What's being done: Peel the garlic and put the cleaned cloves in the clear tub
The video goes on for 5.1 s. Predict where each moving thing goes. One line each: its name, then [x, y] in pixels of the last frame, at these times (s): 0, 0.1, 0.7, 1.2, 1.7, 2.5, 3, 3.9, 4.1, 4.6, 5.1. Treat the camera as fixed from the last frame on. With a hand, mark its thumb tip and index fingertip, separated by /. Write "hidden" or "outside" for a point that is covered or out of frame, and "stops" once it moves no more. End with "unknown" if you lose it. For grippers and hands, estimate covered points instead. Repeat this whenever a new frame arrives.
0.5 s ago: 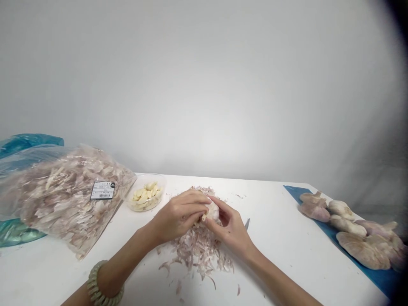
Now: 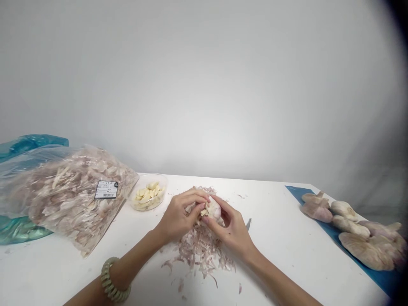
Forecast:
left hand: [204, 204]/[211, 209] [204, 203]/[210, 209] [203, 203]/[209, 208] [201, 196]/[205, 196] [207, 201]/[209, 186] [199, 195]/[197, 205] [190, 193]/[195, 185] [203, 203]/[207, 190] [204, 203]/[207, 190] [202, 204]/[206, 191] [197, 206]/[205, 193]

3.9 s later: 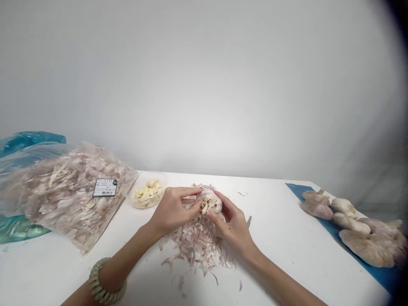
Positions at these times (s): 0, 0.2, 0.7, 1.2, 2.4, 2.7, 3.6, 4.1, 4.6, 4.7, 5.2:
left hand: [204, 201]/[207, 188] [204, 201]/[208, 188] [202, 202]/[206, 189] [197, 204]/[205, 191] [193, 198]/[202, 194] [196, 194]/[200, 185] [193, 190]/[197, 188] [197, 190]/[200, 185] [200, 192]/[204, 198] [199, 191]/[201, 199] [199, 199]/[201, 206]
right hand: [208, 212]/[212, 190] [208, 213]/[212, 190] [207, 213]/[211, 190] [205, 215]/[209, 193] [205, 214]/[208, 194] [207, 214]/[208, 194] [214, 208]/[209, 189] [220, 194]/[209, 193] [217, 198]/[206, 189] [219, 195]/[204, 191] [205, 206]/[203, 200]

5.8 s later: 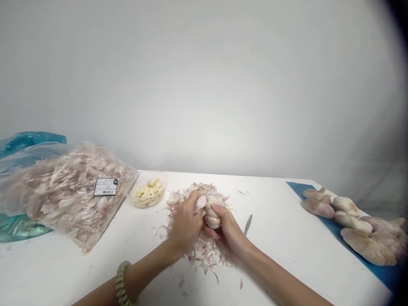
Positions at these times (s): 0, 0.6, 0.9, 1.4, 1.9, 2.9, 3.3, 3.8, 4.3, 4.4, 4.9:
garlic bulb: [212, 213] [214, 214] [218, 215] [219, 206] [216, 206] [211, 201] stops
left hand: [198, 207]/[207, 205] [197, 210]/[211, 202] [198, 214]/[214, 205] [195, 190]/[196, 185] [205, 196]/[210, 186] [202, 196]/[209, 186] [201, 201]/[204, 195] [199, 201]/[204, 195] [200, 202]/[205, 195] [199, 202]/[206, 195] [200, 194]/[203, 191]
right hand: [211, 201]/[218, 219] [218, 199]/[214, 221] [220, 198]/[212, 224] [216, 198]/[221, 206] [205, 219]/[216, 193] [215, 201]/[214, 189] [213, 206]/[214, 189] stops

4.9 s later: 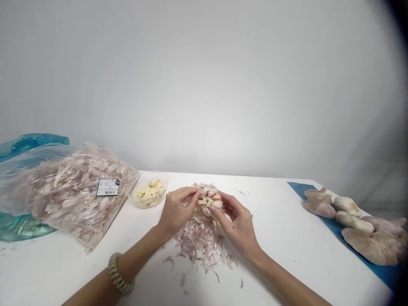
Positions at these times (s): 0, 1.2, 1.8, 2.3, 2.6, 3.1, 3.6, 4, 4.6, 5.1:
left hand: [201, 194]/[204, 191] [197, 185]/[199, 185] [197, 186]/[198, 192] [196, 188]/[197, 185] [198, 189]/[197, 180] [200, 198]/[205, 191] [200, 198]/[206, 188] [201, 199]/[207, 187] [201, 204]/[207, 194] [201, 199]/[206, 187]
right hand: [213, 208]/[215, 192] [211, 209]/[211, 193] [211, 209]/[210, 193] [216, 205]/[212, 191] [218, 200]/[219, 188] [216, 202]/[219, 189] [216, 203]/[218, 190] [215, 204]/[218, 189] [212, 210]/[215, 193] [216, 204]/[220, 191]

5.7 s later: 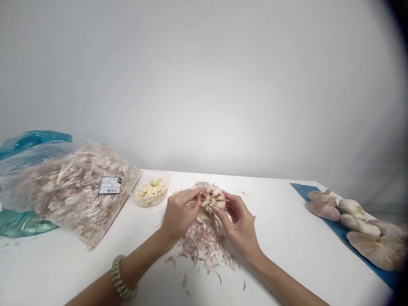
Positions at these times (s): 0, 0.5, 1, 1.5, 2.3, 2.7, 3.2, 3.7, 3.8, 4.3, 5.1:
garlic bulb: [213, 201] [212, 199] [212, 198] [211, 199] [207, 202] [212, 214] [216, 218] [219, 215] [219, 215] [221, 206] [216, 208]
left hand: [200, 196]/[206, 188] [196, 193]/[196, 186] [196, 185]/[188, 178] [203, 186]/[205, 197] [201, 193]/[201, 208] [199, 209]/[208, 211] [196, 210]/[207, 206] [202, 206]/[206, 214] [203, 208]/[207, 216] [203, 196]/[205, 206] [211, 215]/[224, 192]
right hand: [216, 207]/[220, 193] [220, 201]/[220, 189] [222, 197]/[215, 187] [222, 199]/[212, 187] [219, 199]/[206, 199] [205, 217]/[211, 225] [213, 211]/[217, 233] [220, 202]/[213, 224] [221, 202]/[209, 220] [222, 200]/[215, 209] [223, 194]/[211, 221]

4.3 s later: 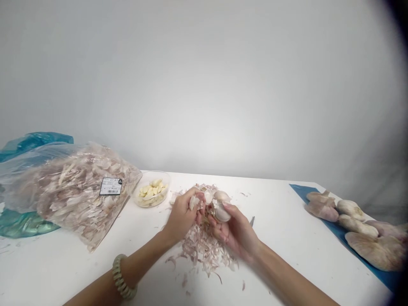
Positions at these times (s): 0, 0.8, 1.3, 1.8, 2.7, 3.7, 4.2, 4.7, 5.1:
left hand: [202, 197]/[204, 206] [211, 216]/[223, 192] [214, 215]/[217, 198] [211, 217]/[214, 206] [214, 215]/[215, 207] [210, 207]/[214, 203] [211, 217]/[211, 212] [210, 217]/[205, 219] [207, 206]/[210, 213]
right hand: [221, 200]/[214, 209] [222, 195]/[210, 221] [223, 194]/[211, 218] [221, 196]/[210, 219] [220, 196]/[211, 220] [224, 193]/[220, 217] [217, 199]/[216, 219] stops

